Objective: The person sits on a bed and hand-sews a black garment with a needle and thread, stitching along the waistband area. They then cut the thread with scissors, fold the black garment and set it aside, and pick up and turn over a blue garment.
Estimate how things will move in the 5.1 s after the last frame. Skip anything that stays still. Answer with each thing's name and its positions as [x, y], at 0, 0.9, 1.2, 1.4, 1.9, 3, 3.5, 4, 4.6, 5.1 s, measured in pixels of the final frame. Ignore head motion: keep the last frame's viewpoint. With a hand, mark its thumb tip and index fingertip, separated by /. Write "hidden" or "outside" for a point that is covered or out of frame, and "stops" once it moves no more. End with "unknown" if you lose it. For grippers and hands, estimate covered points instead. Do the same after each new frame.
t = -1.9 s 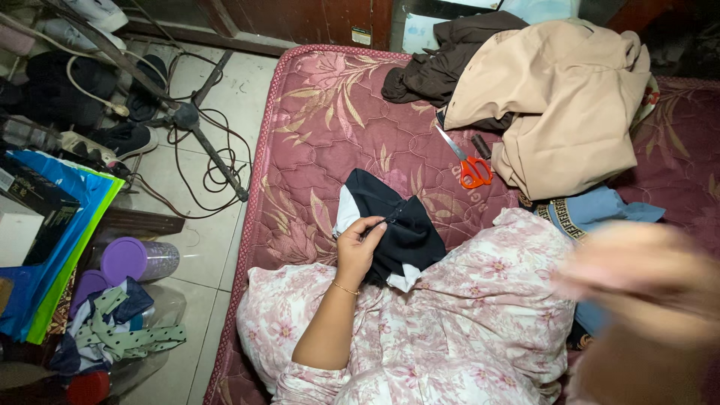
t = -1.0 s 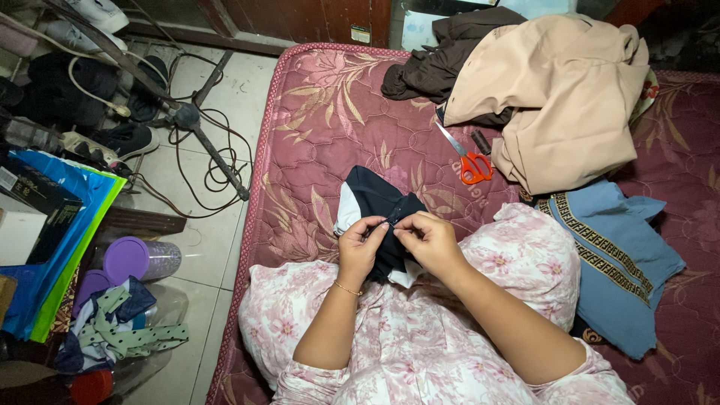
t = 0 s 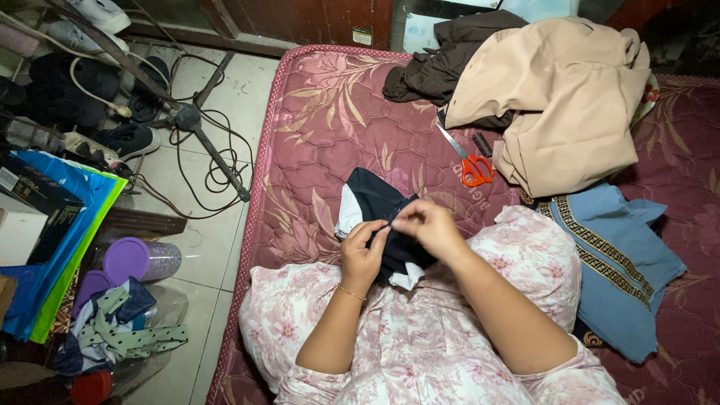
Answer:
black garment with white pocket lining: [386, 216] [391, 221] [392, 220] [391, 220] [392, 220] [395, 218] [394, 223] [345, 117] [352, 150] [346, 134]
sewing needle with thread: [391, 224] [400, 180] [429, 128] [441, 114] hidden hidden hidden hidden hidden hidden
left hand: [385, 228]/[384, 222] [393, 231]/[391, 228] [391, 231]/[390, 227] [390, 231]/[388, 226] [391, 232]/[391, 227] [391, 231]/[390, 228] [377, 209]/[383, 202] [362, 177]/[354, 156] [353, 184]/[360, 183] [357, 173]/[357, 169]
right hand: [396, 223]/[400, 218] [404, 163]/[401, 169] [434, 125]/[428, 132] [457, 104]/[453, 109] [515, 42]/[506, 51] unknown

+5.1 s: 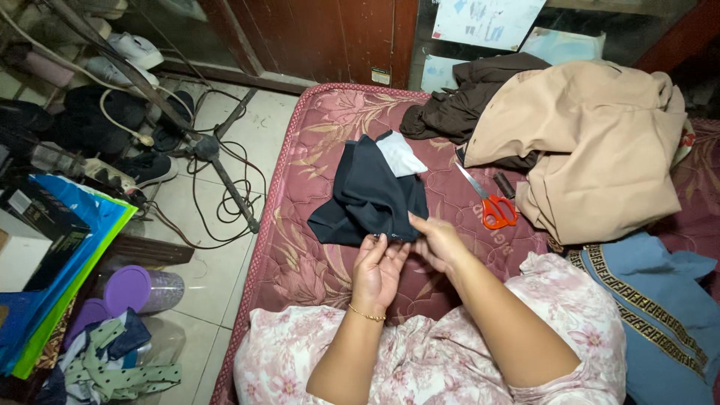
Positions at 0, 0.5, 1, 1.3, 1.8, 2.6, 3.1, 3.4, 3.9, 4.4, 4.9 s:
black garment with white pocket lining: [371, 194] [389, 206] [388, 217] [387, 221] [386, 226] stops
left hand: [380, 236]/[380, 231] [355, 228]/[339, 206] [362, 233]/[347, 212] [376, 241]/[366, 222] [390, 245]/[385, 235] [388, 245]/[383, 243] [385, 248]/[377, 246] [380, 244]/[384, 239] [367, 241]/[371, 238] [376, 242]/[373, 242] [383, 246]/[375, 241]
right hand: [414, 209]/[402, 217] [433, 202]/[437, 204] [446, 200]/[459, 211] [396, 228]/[399, 216] [397, 232]/[397, 232] [403, 230]/[405, 231] [403, 231]/[408, 233] [403, 232]/[400, 232] [404, 249]/[404, 237] [475, 223]/[469, 216] [453, 245]/[457, 244]

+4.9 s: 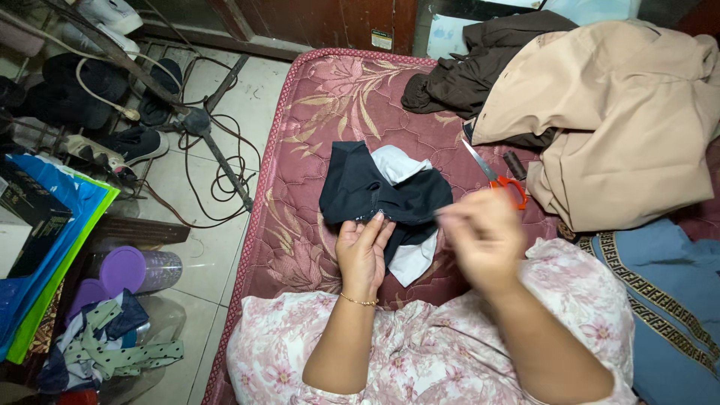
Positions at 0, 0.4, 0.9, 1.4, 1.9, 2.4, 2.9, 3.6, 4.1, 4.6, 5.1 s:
sewing needle with thread: hidden [389, 220] [393, 218] [394, 217] [394, 217] [393, 218] [392, 222] [389, 224] [391, 221] [408, 208] [391, 221]
left hand: [378, 217]/[369, 212] [377, 218]/[369, 216] [383, 219]/[374, 213] [384, 219]/[375, 215] [385, 220]/[374, 212] [381, 219]/[371, 209] [380, 220]/[374, 211] [380, 220]/[369, 207] [382, 218]/[367, 210] [377, 216]/[360, 200] [377, 216]/[362, 203]
right hand: [455, 215]/[460, 215] [400, 224]/[398, 218] [405, 223]/[402, 217] [405, 221]/[403, 216] [404, 219]/[402, 215] [401, 220]/[401, 217] [399, 224]/[400, 220] [398, 224]/[399, 217] [398, 223]/[397, 218] [411, 211]/[416, 204] [397, 222]/[401, 219]

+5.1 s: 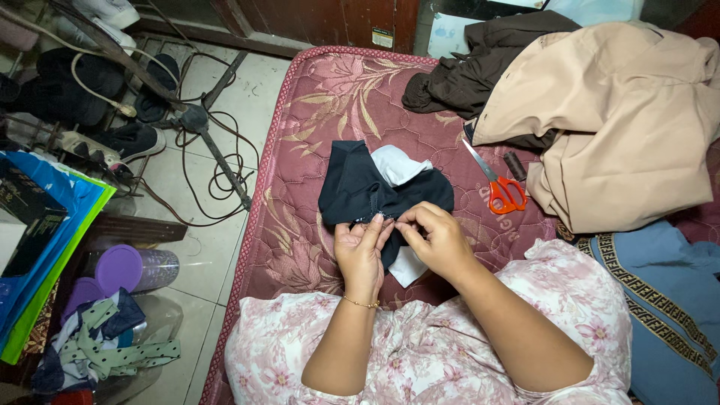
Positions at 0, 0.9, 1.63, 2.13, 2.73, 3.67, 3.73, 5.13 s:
sewing needle with thread: [393, 223] [396, 219] [425, 200] hidden hidden hidden hidden [401, 224]
left hand: [378, 218]/[363, 205] [388, 223]/[368, 221] [398, 229]/[380, 214] [391, 228]/[377, 209] [396, 230]/[380, 217] [390, 224]/[380, 216] [390, 224]/[381, 217] [397, 228]/[380, 220]
right hand: [399, 225]/[402, 221] [401, 221]/[403, 216] [441, 192]/[441, 191] [655, 143]/[654, 147] outside unknown

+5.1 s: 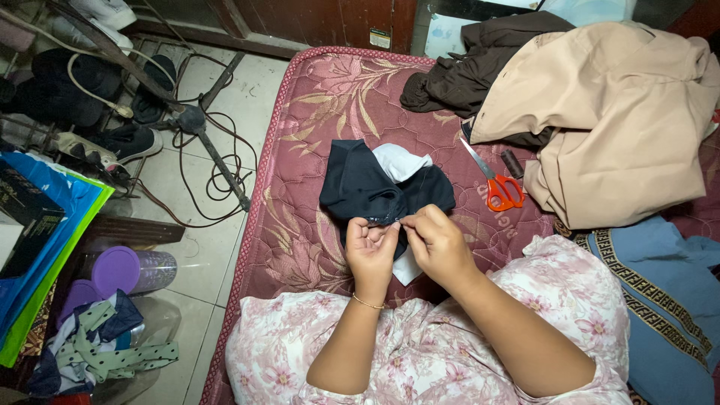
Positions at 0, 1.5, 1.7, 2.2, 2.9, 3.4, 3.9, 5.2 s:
sewing needle with thread: [399, 223] [397, 226] [396, 225] [398, 221] [396, 218] [393, 221] [435, 202] [565, 167]
left hand: [395, 227]/[379, 220] [387, 225]/[370, 212] [389, 227]/[372, 215] [383, 222]/[373, 212] [394, 226]/[377, 213] [391, 225]/[377, 215] [386, 223]/[372, 211] [373, 221]/[366, 216]
right hand: [408, 228]/[404, 220] [405, 226]/[403, 224] [405, 226]/[404, 224] [406, 223]/[405, 218] [404, 220]/[404, 216] [401, 223]/[403, 218] [442, 196]/[444, 193] [587, 154]/[592, 153]

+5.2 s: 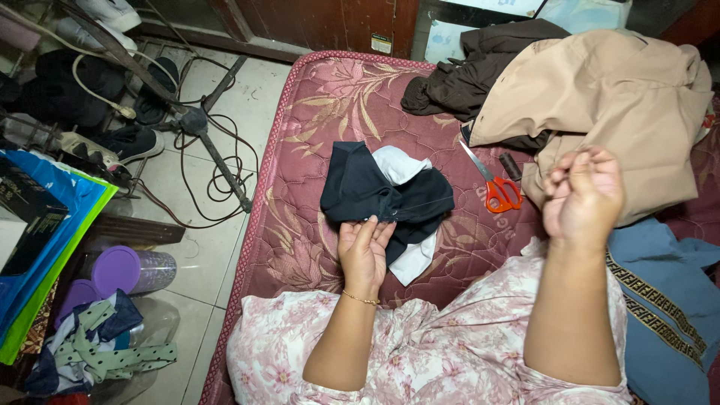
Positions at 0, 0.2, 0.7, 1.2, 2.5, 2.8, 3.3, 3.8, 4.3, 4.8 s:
sewing needle with thread: [562, 166] [607, 163] hidden hidden [396, 221] [396, 221] [397, 221] [394, 224] [390, 220] [415, 214]
left hand: [373, 219]/[366, 214] [371, 218]/[365, 213] [368, 219]/[360, 215] [364, 219]/[358, 215] [380, 221]/[376, 216] [382, 221]/[376, 217] [380, 221]/[375, 220] [384, 221]/[378, 218] [392, 226]/[386, 220] [394, 225]/[386, 220]
right hand: [584, 153]/[588, 153] [632, 157]/[636, 155] outside outside [405, 224]/[401, 217] [404, 224]/[400, 216] [406, 221]/[404, 217] [401, 222]/[403, 217] [397, 225]/[397, 217] [421, 210]/[422, 210]

